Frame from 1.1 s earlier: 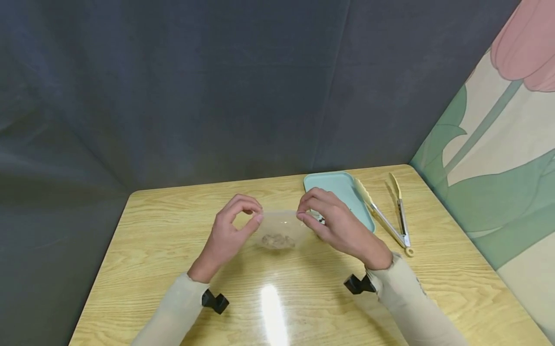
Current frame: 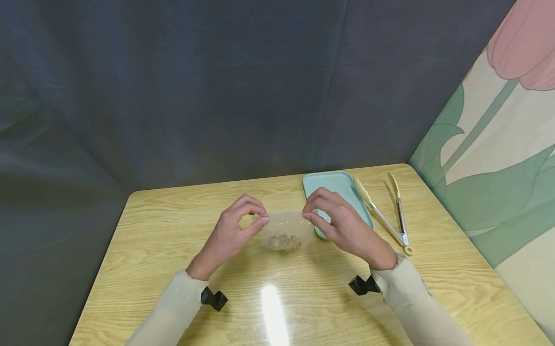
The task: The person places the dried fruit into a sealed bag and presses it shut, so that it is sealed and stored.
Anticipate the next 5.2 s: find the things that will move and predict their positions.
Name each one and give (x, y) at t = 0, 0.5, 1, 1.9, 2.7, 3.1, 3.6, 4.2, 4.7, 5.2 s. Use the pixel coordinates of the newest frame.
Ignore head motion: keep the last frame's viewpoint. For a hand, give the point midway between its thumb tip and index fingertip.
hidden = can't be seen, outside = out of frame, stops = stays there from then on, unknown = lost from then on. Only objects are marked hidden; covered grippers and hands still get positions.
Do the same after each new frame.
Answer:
clear zip bag of dried fruit: (285, 232) (288, 234) (285, 229) (284, 241) (283, 243) (284, 239) (284, 233) (283, 230) (277, 234) (276, 228)
left hand: (275, 221) (270, 218) (277, 219) (286, 224) (290, 226) (285, 225) (273, 223) (264, 220) (259, 219) (257, 205)
right hand: (311, 216) (315, 217) (315, 217) (297, 225) (291, 228) (297, 225) (308, 218) (315, 214) (309, 214) (300, 198)

